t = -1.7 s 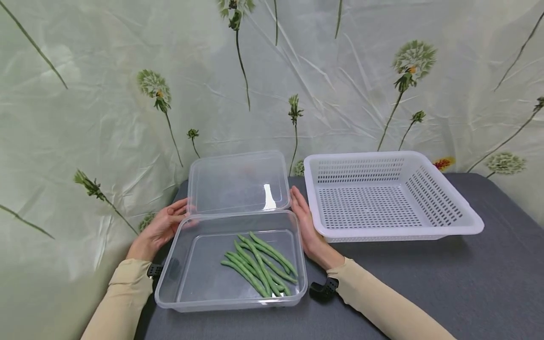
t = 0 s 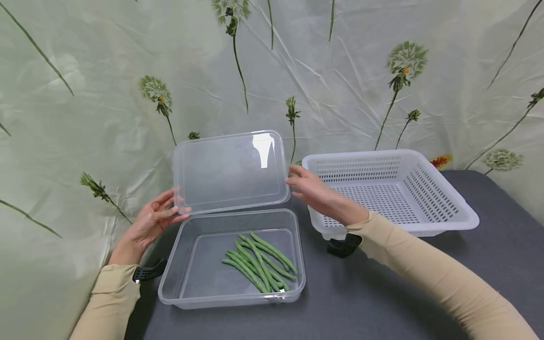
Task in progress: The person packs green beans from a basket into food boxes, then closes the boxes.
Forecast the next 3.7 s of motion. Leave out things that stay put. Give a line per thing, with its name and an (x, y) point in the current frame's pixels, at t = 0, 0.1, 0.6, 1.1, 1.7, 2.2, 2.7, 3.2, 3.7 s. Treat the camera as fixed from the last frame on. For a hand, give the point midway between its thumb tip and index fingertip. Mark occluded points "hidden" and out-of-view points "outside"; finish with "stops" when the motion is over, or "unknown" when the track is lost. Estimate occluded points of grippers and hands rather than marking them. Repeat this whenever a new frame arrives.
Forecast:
clear plastic box lid: (231, 172) (232, 173) (232, 175) (222, 166) (219, 218) (230, 241) (233, 251) (237, 251) (244, 252)
left hand: (173, 200) (174, 200) (172, 193) (158, 193) (153, 207) (171, 222) (176, 234) (185, 236) (220, 250)
right hand: (284, 171) (284, 167) (278, 172) (279, 168) (278, 203) (286, 235) (289, 256) (292, 256) (263, 227)

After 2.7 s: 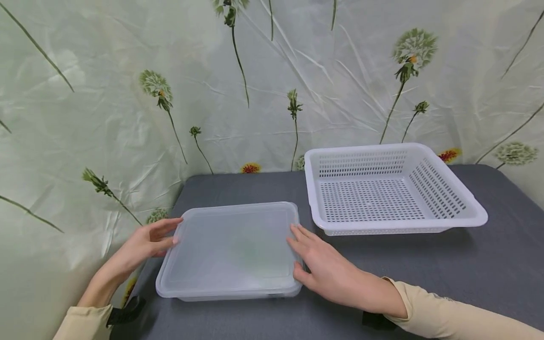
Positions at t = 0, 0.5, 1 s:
clear plastic box lid: (233, 247) (237, 248) (244, 248)
left hand: (177, 230) (185, 232) (221, 246)
right hand: (290, 253) (292, 253) (263, 224)

